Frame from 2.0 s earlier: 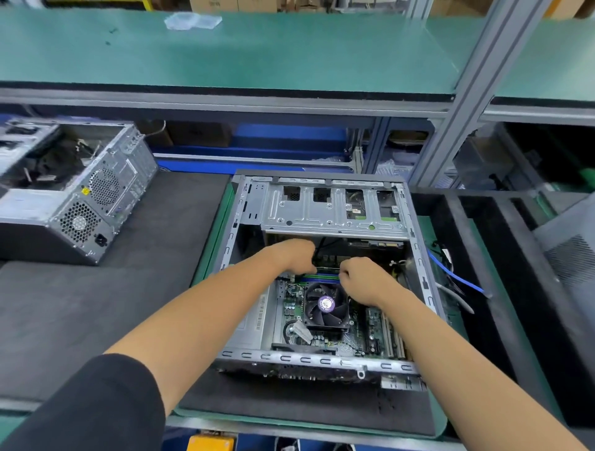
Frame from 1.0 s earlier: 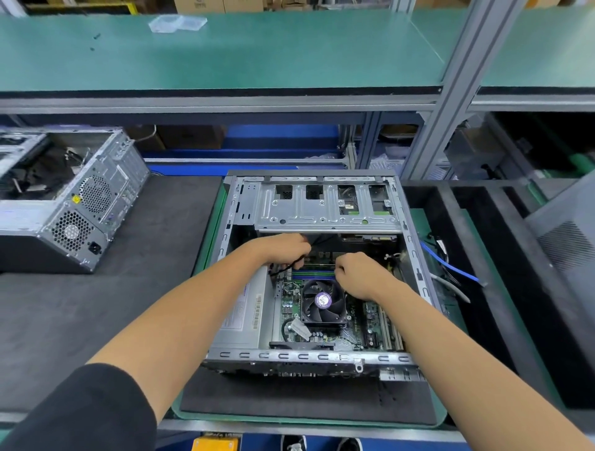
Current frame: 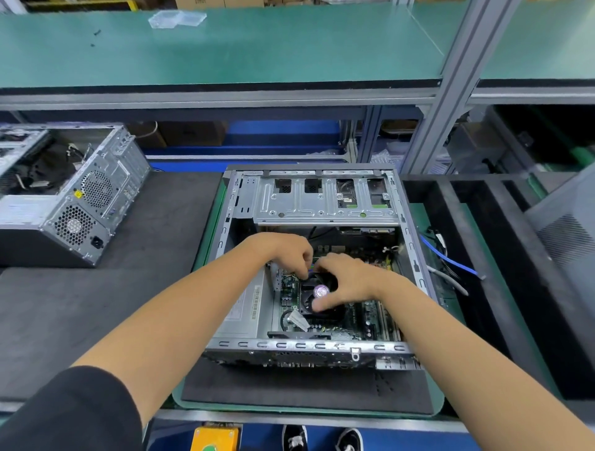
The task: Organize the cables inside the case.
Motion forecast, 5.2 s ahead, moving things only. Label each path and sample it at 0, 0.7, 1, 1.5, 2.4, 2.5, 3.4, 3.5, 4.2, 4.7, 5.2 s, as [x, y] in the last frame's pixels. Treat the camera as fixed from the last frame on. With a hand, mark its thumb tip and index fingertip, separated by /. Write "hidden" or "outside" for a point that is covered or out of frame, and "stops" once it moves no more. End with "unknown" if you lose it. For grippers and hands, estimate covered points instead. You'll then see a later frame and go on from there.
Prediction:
left hand: [304, 276]/[301, 270] [318, 259]/[315, 257] [344, 247]/[342, 250] [359, 266]/[356, 249] [392, 254]/[379, 247] [389, 252]/[377, 250] [390, 254]/[390, 246] [384, 254]/[384, 251] [383, 261]/[384, 257] [382, 255]/[384, 251] [374, 250]/[383, 240]
right hand: [312, 303]/[315, 270] [338, 257]/[333, 255] [380, 198]/[372, 199] [389, 196]/[379, 197] [376, 189]/[373, 190] stops

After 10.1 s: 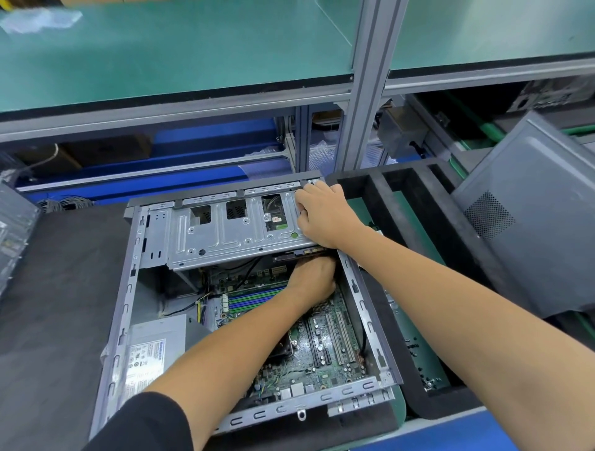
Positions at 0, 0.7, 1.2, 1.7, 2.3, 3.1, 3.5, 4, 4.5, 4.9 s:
thick black cable: [357, 323] [357, 323] [357, 324] [332, 326] [336, 331] [341, 350] [350, 340] [341, 322] [274, 289] [245, 301]
left hand: [329, 273]/[328, 273] [331, 268]/[327, 275] [332, 266]/[326, 270] [293, 273]/[292, 277] [280, 287]/[281, 287] [344, 348]/[322, 343] [346, 329]/[332, 337] [336, 314]/[323, 319] [252, 295]/[253, 298] [226, 302]/[240, 309]
right hand: [303, 209]/[304, 208] [303, 207]/[303, 207] [303, 208]/[302, 208] [303, 208]/[303, 207] [302, 223]/[300, 215] [292, 241]/[300, 237] [283, 252]/[297, 234] [288, 235]/[301, 238] [285, 281]/[300, 284] [244, 345]/[239, 342]

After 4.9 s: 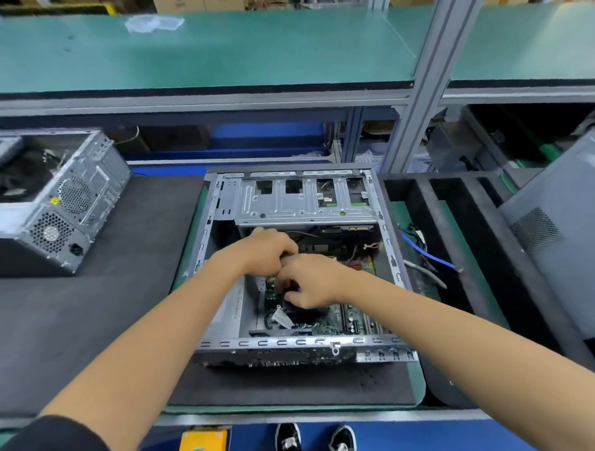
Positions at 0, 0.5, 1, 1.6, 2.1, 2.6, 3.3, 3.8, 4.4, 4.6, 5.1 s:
thick black cable: [296, 256] [293, 238] [297, 236] [297, 237] [300, 239] [305, 238] stops
left hand: [278, 257]/[288, 266] [267, 255]/[280, 264] [271, 260]/[280, 267] [274, 264]/[277, 271] [269, 271]/[274, 274] [264, 285]/[262, 274] [269, 273]/[269, 270] [280, 267]/[271, 266] [254, 255]/[255, 257] [254, 253]/[256, 251] [258, 255]/[254, 266]
right hand: [289, 293]/[285, 290] [272, 317]/[278, 313] [281, 309]/[269, 307] [302, 316]/[257, 290] [335, 274]/[322, 269] [324, 268]/[316, 270] [318, 268]/[319, 273] [317, 267]/[315, 272] [332, 258]/[326, 264] [332, 258]/[327, 265] [329, 262]/[326, 269]

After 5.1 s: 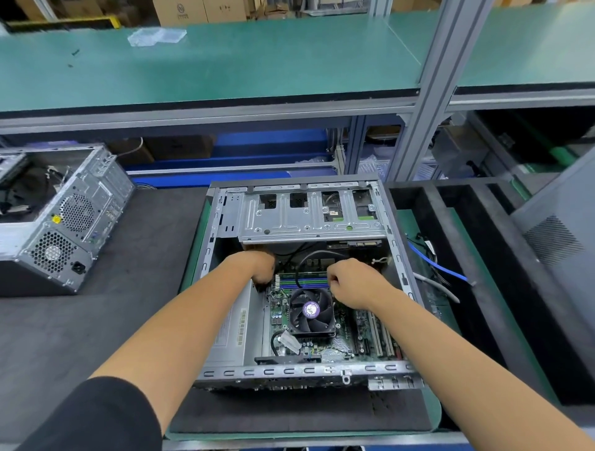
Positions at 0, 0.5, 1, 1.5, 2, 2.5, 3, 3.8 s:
black power cable with white tag: [287, 342] [287, 342] [287, 342] [287, 342] [287, 342] [279, 344] stops
left hand: [263, 272]/[260, 282] [269, 261]/[265, 260] [271, 251]/[269, 258] [270, 276]/[270, 283] [285, 277]/[289, 277] [279, 268]/[281, 274] stops
right hand: [337, 279]/[334, 286] [338, 280]/[335, 287] [337, 282]/[337, 290] [338, 283]/[329, 284] [327, 290]/[327, 292] [273, 343]/[286, 335] [290, 338]/[287, 341] [290, 338]/[295, 336]

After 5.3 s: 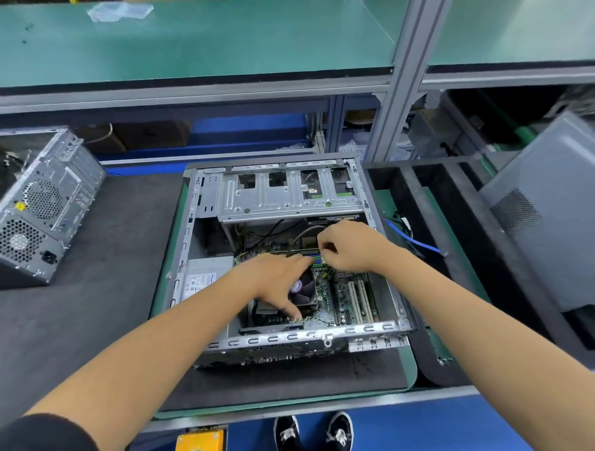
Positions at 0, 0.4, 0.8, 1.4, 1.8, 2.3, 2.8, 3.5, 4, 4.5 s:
thin green-yellow wire with white connector: [314, 321] [314, 321] [314, 321] [314, 323] [313, 320] [312, 316] [310, 313] [277, 294] [247, 325] [260, 283]
left hand: [300, 318]/[308, 261] [300, 309]/[302, 265] [321, 290]/[309, 288] [319, 316]/[324, 316] [325, 312]/[333, 312] [324, 314]/[327, 313] [326, 299]/[323, 303] [305, 251]/[304, 256] [216, 308]/[212, 303] [258, 237]/[265, 242]
right hand: [326, 248]/[329, 256] [328, 238]/[330, 246] [326, 247]/[330, 252] [327, 243]/[329, 250] [328, 244]/[330, 252] [328, 244]/[330, 252] [326, 234]/[331, 244] stops

